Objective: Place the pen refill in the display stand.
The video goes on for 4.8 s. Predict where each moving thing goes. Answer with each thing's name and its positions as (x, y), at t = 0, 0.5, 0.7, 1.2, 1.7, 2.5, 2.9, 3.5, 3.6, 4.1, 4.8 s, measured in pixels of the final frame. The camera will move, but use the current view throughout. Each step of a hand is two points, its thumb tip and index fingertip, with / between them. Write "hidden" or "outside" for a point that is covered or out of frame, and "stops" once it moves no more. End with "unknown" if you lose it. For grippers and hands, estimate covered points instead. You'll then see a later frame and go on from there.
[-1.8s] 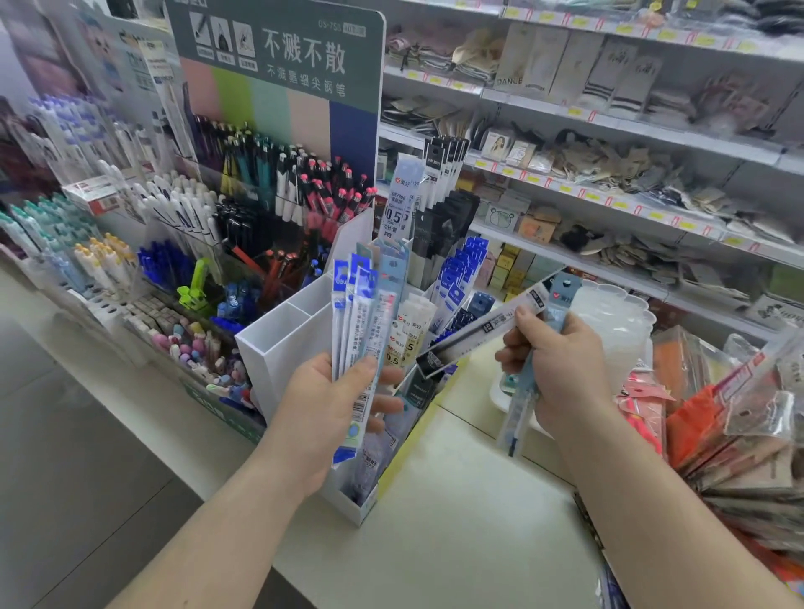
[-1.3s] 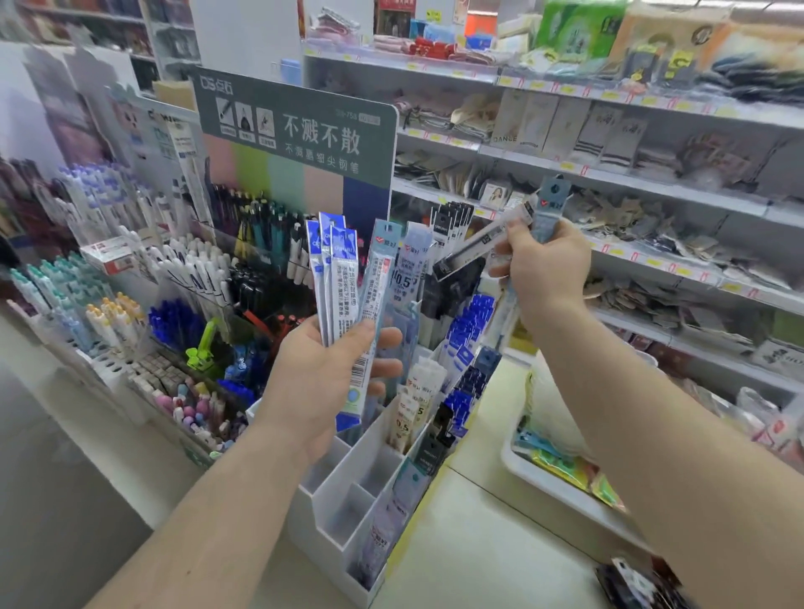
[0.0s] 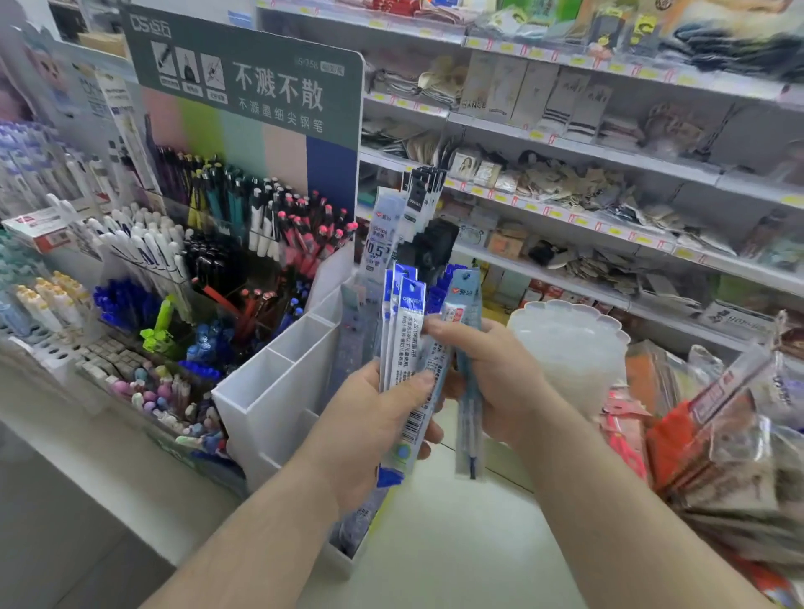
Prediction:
light blue refill pack: (467, 373) (499, 409) (499, 406) (436, 414) (439, 335) hidden hidden hidden hidden hidden hidden
light blue refill pack: (436, 362) (440, 375) (442, 386) (425, 424) (435, 343) hidden hidden hidden hidden hidden hidden
blue and white refill pack: (402, 370) (401, 393) (407, 405) (396, 420) (287, 430) (328, 449) (442, 393) (474, 409) (465, 409) (449, 396) (436, 411)
pair of blue and white refill packs: (389, 358) (389, 384) (391, 395) (383, 411) (270, 419) (310, 416) (363, 429) (371, 413) (375, 414) (362, 425) (379, 439)
left hand: (430, 372)/(438, 366) (433, 400)/(431, 389) (437, 404)/(443, 396) (434, 456)/(429, 431) (305, 408)/(321, 433) (321, 437)/(365, 426) (382, 424)/(404, 421) (383, 407)/(410, 409) (386, 409)/(412, 410) (372, 420)/(396, 417) (393, 430)/(407, 426)
right hand: (423, 326)/(410, 333) (513, 324)/(480, 348) (514, 324)/(485, 351) (457, 343)/(447, 356) (448, 305)/(446, 320) (355, 379)/(363, 399) (457, 371)/(461, 379) (484, 394)/(474, 407) (474, 396)/(467, 412) (449, 396)/(459, 415) (436, 425)/(430, 429)

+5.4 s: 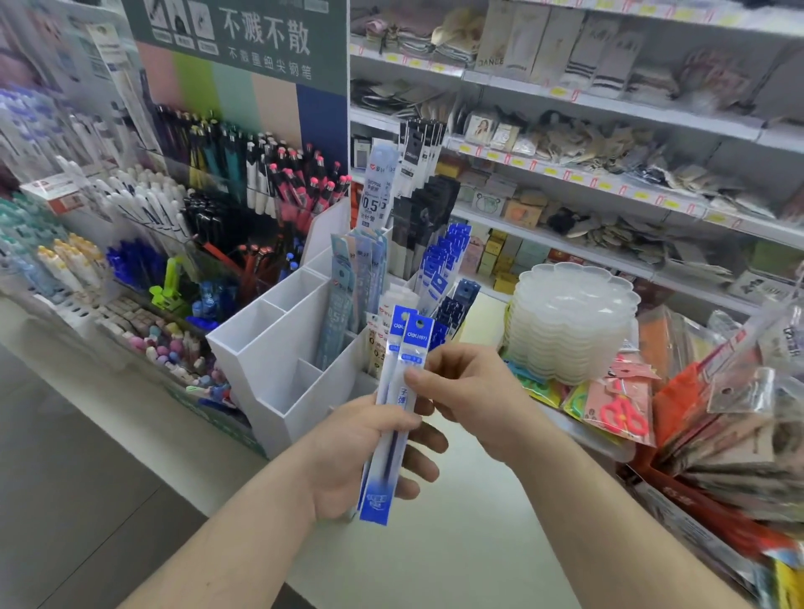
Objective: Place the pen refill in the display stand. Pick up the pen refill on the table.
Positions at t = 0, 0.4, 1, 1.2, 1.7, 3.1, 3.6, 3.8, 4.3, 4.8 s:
pair of blue and white refill packs: (394, 412) (443, 349) (439, 288) (432, 288) (434, 283) hidden hidden hidden hidden hidden
bundle of assorted refill packs: hidden hidden hidden hidden hidden (586, 560) (512, 534) (507, 538) (499, 519) (489, 515)
pile of black and white refill packs: hidden hidden hidden hidden hidden (622, 528) (541, 494) (574, 507) (604, 524) (604, 524)
left hand: (417, 415)/(431, 419) (417, 430)/(420, 415) (390, 396)/(400, 385) (389, 400)/(402, 390) (425, 407)/(434, 399) (540, 551)/(540, 530) (468, 504)/(471, 493) (469, 508)/(470, 492) (471, 505)/(476, 496) (461, 501)/(465, 489)
right hand: (405, 370)/(411, 383) (454, 330)/(455, 344) (438, 272)/(443, 295) (425, 287)/(431, 306) (425, 306)/(428, 315) (564, 562)/(638, 516) (504, 533)/(574, 496) (554, 539)/(593, 544) (464, 542)/(529, 514) (451, 546)/(534, 512)

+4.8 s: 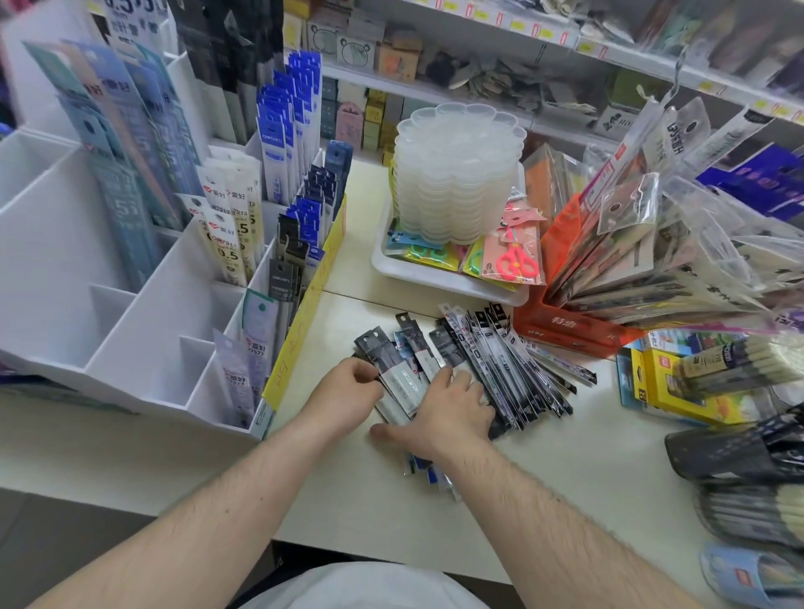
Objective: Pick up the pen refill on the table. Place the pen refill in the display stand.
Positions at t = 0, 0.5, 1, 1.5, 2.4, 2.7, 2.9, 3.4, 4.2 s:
bundle of assorted refill packs: (406, 389) (407, 375) (439, 391) (382, 333) (351, 369) (338, 372) (350, 369) (356, 364) (342, 328)
black refill packs with pale labels: hidden hidden hidden hidden (435, 390) (431, 381) (424, 381) (437, 367) (397, 327)
left hand: (376, 386)/(378, 374) (363, 389)/(367, 378) (395, 381)/(392, 374) (419, 360)/(400, 321) (386, 375)/(368, 353) (367, 357)/(353, 339) (374, 339)/(362, 330) (385, 331)/(377, 330) (367, 307)/(399, 306)
right hand: (374, 429)/(447, 373) (418, 406)/(430, 364) (423, 390)/(427, 362) (363, 376)/(374, 333) (352, 409)/(362, 358) (425, 378)/(438, 361) (436, 396)/(438, 380) (421, 368)/(409, 362) (360, 309)/(348, 319)

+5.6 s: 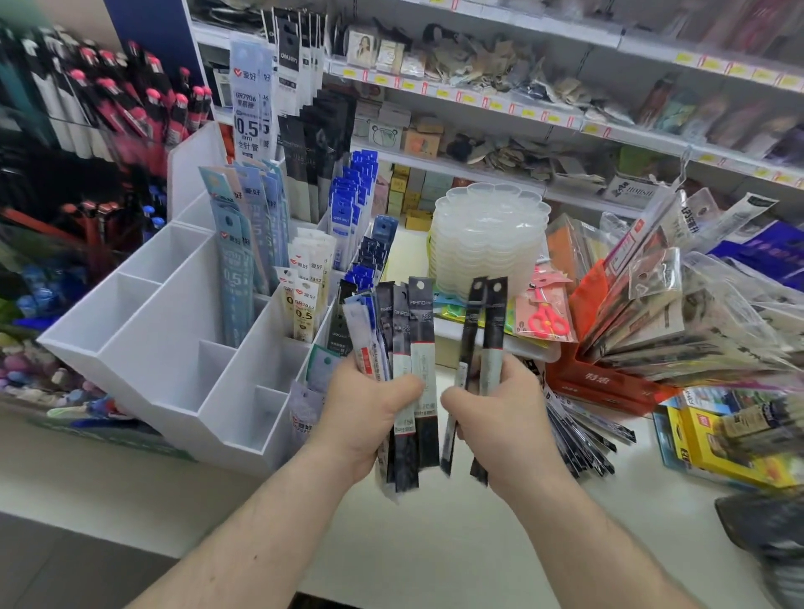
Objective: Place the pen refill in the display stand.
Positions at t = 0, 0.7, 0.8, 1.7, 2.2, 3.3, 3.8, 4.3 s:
bundle of assorted refill packs: (396, 383) (400, 381) (403, 382) (388, 383) (380, 370) (274, 289) (240, 297) (251, 308)
black refill packs with pale labels: (487, 379) (495, 362) (478, 362) (444, 367) (455, 342) (426, 193) (335, 129) (310, 159)
left hand: (423, 387)/(421, 360) (428, 381)/(418, 354) (433, 384)/(427, 355) (426, 375)/(422, 344) (413, 361)/(403, 336) (330, 286)/(322, 264) (281, 287)/(275, 265) (296, 292)/(294, 275)
right hand: (445, 396)/(450, 380) (481, 319)/(449, 344) (471, 305)/(433, 343) (439, 333)/(418, 347) (457, 313)/(446, 321) (431, 196)/(426, 195) (334, 137)/(333, 137) (313, 191)/(319, 183)

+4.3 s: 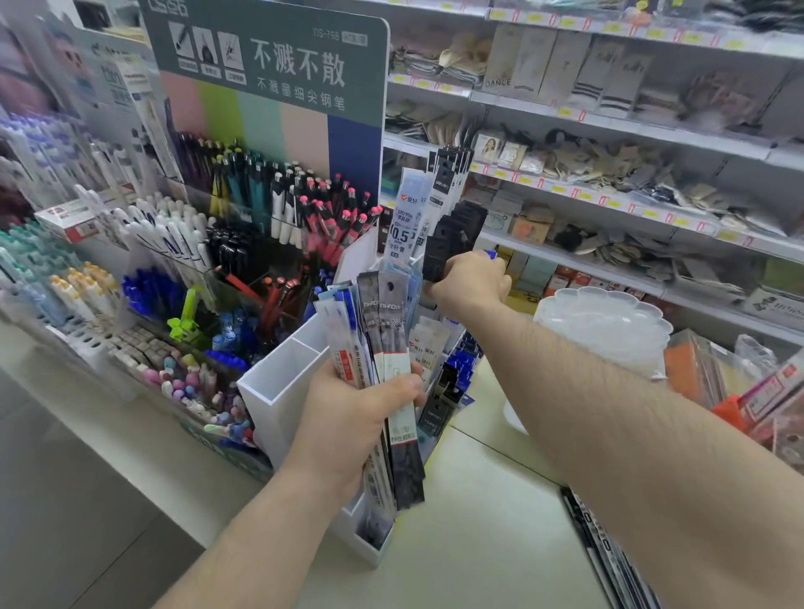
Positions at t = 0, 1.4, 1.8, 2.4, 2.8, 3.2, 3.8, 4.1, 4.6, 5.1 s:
bundle of assorted refill packs: (383, 389) (485, 504) (477, 512) (466, 508) (457, 500) (452, 496) (448, 483) (424, 430) (379, 402) (372, 406)
black refill packs with pale labels: hidden (551, 516) (537, 517) (526, 519) (516, 522) (518, 509) (507, 495) (538, 415) (487, 257) (458, 245)
left hand: (421, 383)/(421, 368) (531, 513)/(536, 485) (519, 510)/(532, 489) (513, 510)/(512, 480) (495, 511)/(501, 477) (504, 508)/(505, 473) (501, 490)/(502, 461) (459, 421)/(451, 399) (411, 384)/(408, 367) (403, 386)/(400, 371)
right hand: (435, 282)/(441, 275) (541, 470)/(528, 467) (521, 479)/(524, 466) (517, 483)/(520, 480) (505, 484)/(502, 499) (512, 475)/(508, 473) (508, 465)/(500, 467) (542, 397)/(537, 400) (485, 252)/(485, 259) (456, 241)/(452, 248)

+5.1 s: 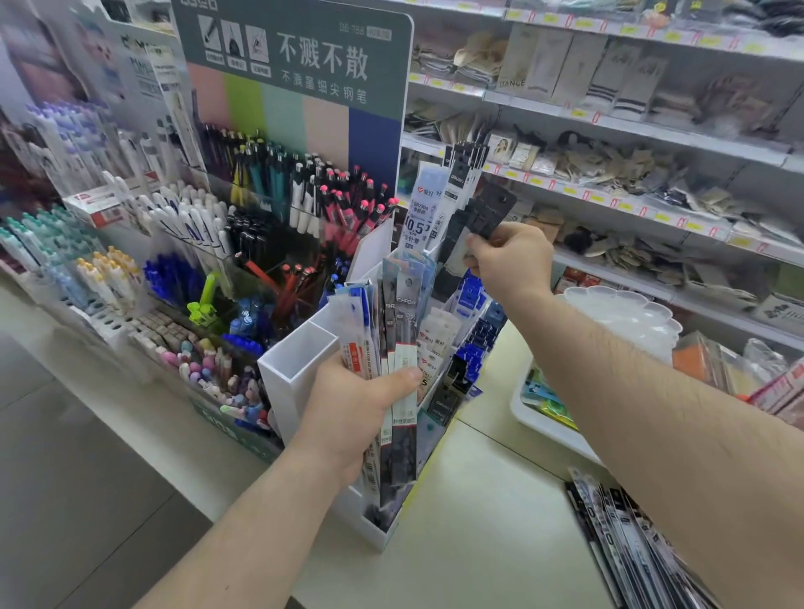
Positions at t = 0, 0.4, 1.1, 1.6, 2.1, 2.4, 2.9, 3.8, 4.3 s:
bundle of assorted refill packs: (386, 389) (384, 388) (421, 412) (471, 464) (478, 482) (473, 484) (471, 497) (471, 477) (483, 456)
black refill packs with pale labels: (471, 239) (457, 248) hidden hidden hidden hidden hidden hidden hidden
black refill packs with pale labels: hidden hidden (440, 407) (517, 460) (531, 484) (547, 479) (513, 508) (536, 487) (541, 465)
left hand: (415, 372)/(413, 356) (417, 372)/(414, 353) (452, 399)/(452, 381) (506, 479)/(533, 450) (530, 494)/(535, 460) (518, 478)/(522, 465) (519, 460)/(521, 474) (505, 476)/(511, 454) (535, 461)/(533, 430)
right hand: (469, 235)/(465, 241) (445, 251)/(448, 264) (471, 273)/(466, 279) (511, 418)/(522, 449) (530, 447)/(533, 437) (541, 453)/(531, 454) (518, 465)/(513, 476) (538, 452)/(534, 458) (539, 442)/(526, 453)

